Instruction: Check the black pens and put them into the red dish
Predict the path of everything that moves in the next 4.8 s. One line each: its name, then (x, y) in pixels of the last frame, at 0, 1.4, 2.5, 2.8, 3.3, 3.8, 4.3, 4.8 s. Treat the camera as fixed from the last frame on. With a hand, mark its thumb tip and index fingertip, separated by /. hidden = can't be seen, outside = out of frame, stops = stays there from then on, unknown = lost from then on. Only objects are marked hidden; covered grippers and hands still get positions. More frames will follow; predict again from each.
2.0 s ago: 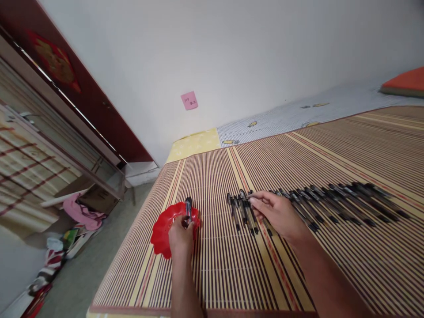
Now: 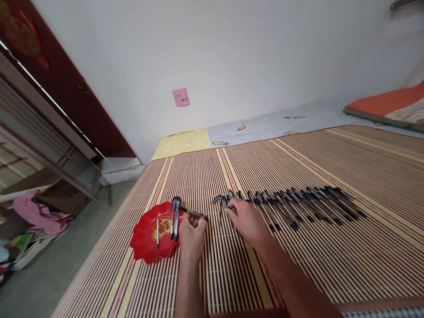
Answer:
black gel pen: (195, 214) (226, 219) (230, 216) (233, 212) (234, 211) (243, 215) stops
left hand: (204, 218)/(201, 216) (226, 229)/(231, 227) (228, 223)/(232, 215) (230, 224)/(232, 215) (229, 225)/(231, 215) (239, 232)/(237, 222) stops
right hand: (227, 208)/(227, 211) (248, 194)/(249, 190) (248, 196)/(248, 193) (240, 204)/(237, 201) (249, 196)/(240, 189) (245, 201)/(243, 194) (251, 194)/(244, 192) (252, 194)/(245, 195)

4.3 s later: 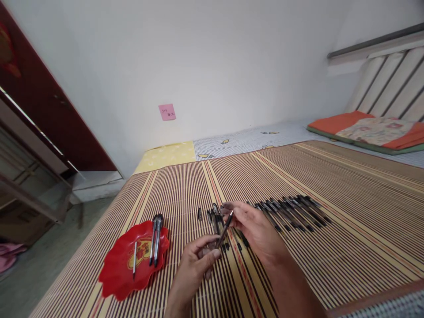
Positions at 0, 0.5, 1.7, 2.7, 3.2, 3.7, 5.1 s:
black gel pen: (224, 231) (223, 232) (172, 218) (208, 228) (211, 224) (191, 221) (160, 237)
clear and black pen cap: (199, 214) (199, 214) (197, 215) (228, 203) (217, 210) (195, 207) (163, 223)
left hand: (221, 251)/(221, 240) (220, 250)/(220, 239) (173, 236)/(173, 232) (201, 243)/(203, 244) (204, 242)/(206, 239) (185, 239)/(187, 242) (158, 253)/(157, 257)
right hand: (231, 210)/(225, 208) (231, 210)/(226, 211) (199, 208)/(200, 207) (228, 204)/(228, 201) (216, 213)/(216, 208) (211, 213)/(211, 208) (213, 217)/(211, 216)

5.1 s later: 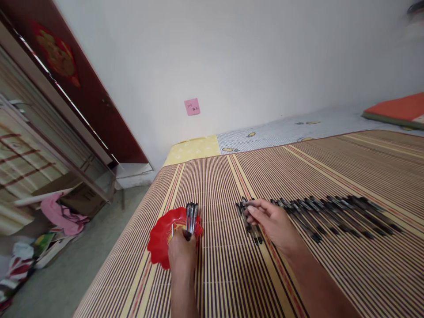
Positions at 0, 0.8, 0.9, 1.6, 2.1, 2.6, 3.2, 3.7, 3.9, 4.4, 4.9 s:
black gel pen: (193, 221) (190, 221) (190, 220) (188, 219) (189, 220) (189, 220) (187, 230) stops
black gel pen: (243, 219) (243, 219) (243, 219) (243, 219) (243, 219) (243, 219) (243, 219) (243, 217) (242, 217) (244, 215) (224, 212)
left hand: (192, 234)/(192, 238) (192, 233)/(191, 234) (193, 232)/(191, 234) (186, 232)/(186, 233) (186, 231)/(186, 231) (185, 223)/(184, 225) (231, 225)/(231, 231) (233, 225)/(233, 234) (233, 225)/(233, 234) (232, 226)/(232, 235) (229, 219)/(232, 221)
right hand: (248, 207)/(244, 206) (254, 204)/(252, 203) (253, 204)/(252, 204) (251, 205)/(249, 204) (249, 205)/(248, 205) (260, 200)/(258, 201) (253, 218)/(249, 220) (247, 229)/(249, 227) (246, 230)/(249, 229) (250, 229)/(250, 230) (232, 225)/(233, 230)

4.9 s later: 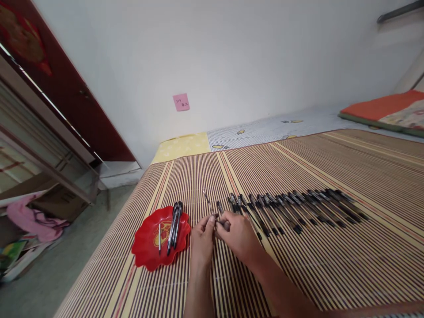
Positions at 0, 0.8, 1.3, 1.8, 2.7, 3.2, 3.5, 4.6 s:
black gel pen: (212, 210) (243, 220) (230, 216) (224, 215) (235, 216) (245, 210) (247, 209) (250, 210)
pen refill with black grip tip: hidden (242, 204) (264, 204) (263, 201) (299, 180) (295, 182) (300, 180) (290, 185)
left hand: (216, 217)/(220, 218) (244, 225)/(246, 229) (235, 220)/(234, 216) (228, 225)/(228, 225) (234, 221)/(235, 220) stops
right hand: (219, 223)/(221, 228) (244, 198)/(245, 204) (269, 186)/(268, 190) (269, 185)/(268, 189) (313, 174)/(307, 178) (310, 173)/(305, 177) (316, 173)/(310, 177) (302, 179)/(293, 177)

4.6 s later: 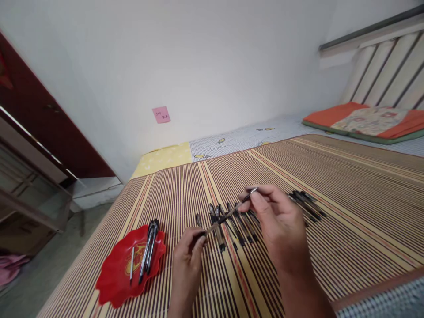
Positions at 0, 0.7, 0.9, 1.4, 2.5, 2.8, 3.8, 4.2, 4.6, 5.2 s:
black gel pen: (216, 225) (221, 229) (220, 232) (222, 227) (218, 227) (217, 226) (172, 234) (194, 236) (195, 232) (149, 236)
clear and black pen cap: (198, 220) (198, 220) (198, 220) (198, 220) (198, 220) (198, 220) (205, 216) (215, 209) (202, 222) (153, 223)
pen refill with black grip tip: (244, 199) (227, 214) (226, 219) (228, 215) (225, 215) (223, 214) (175, 225) (202, 225) hidden hidden
left hand: (204, 237)/(207, 235) (215, 251)/(216, 249) (216, 248)/(213, 247) (219, 245)/(214, 245) (212, 243)/(212, 245) (214, 245)/(216, 244) (170, 250)/(171, 249) (189, 253)/(190, 257) (189, 251)/(192, 251) (152, 251)/(153, 249)
right hand: (253, 193)/(247, 190) (227, 208)/(225, 211) (228, 205)/(228, 206) (230, 202)/(230, 201) (226, 206)/(224, 206) (221, 204)/(224, 208) (199, 224)/(201, 219) (210, 213)/(211, 207) (197, 229)/(198, 225) (201, 224)/(202, 220)

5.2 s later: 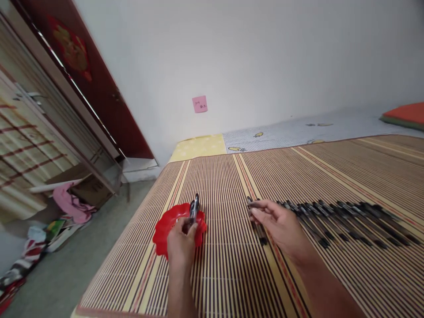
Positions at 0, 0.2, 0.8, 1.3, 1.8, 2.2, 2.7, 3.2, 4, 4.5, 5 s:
black gel pen: (194, 210) (194, 215) (196, 215) (195, 217) (194, 217) (194, 217) (194, 217) (195, 217) (201, 227) stops
clear and black pen cap: (196, 201) (196, 206) (197, 207) (196, 207) (196, 206) (196, 206) (196, 206) (197, 208) (201, 212) (204, 214) (204, 214)
left hand: (197, 223)/(196, 222) (192, 228)/(192, 226) (192, 226)/(191, 226) (195, 230)/(193, 231) (193, 228)/(191, 232) (194, 229)/(191, 232) (192, 227)/(190, 232) (193, 226)/(191, 229) (216, 212)/(214, 223) (228, 215)/(226, 229) (228, 216)/(226, 229)
right hand: (252, 209)/(249, 207) (252, 210)/(249, 208) (263, 204)/(261, 204) (277, 197)/(275, 199) (274, 198)/(272, 200) (273, 198)/(270, 200) (273, 198)/(270, 200) (272, 199)/(270, 201) (292, 191)/(285, 197) (262, 221)/(256, 220) (257, 229)/(256, 229)

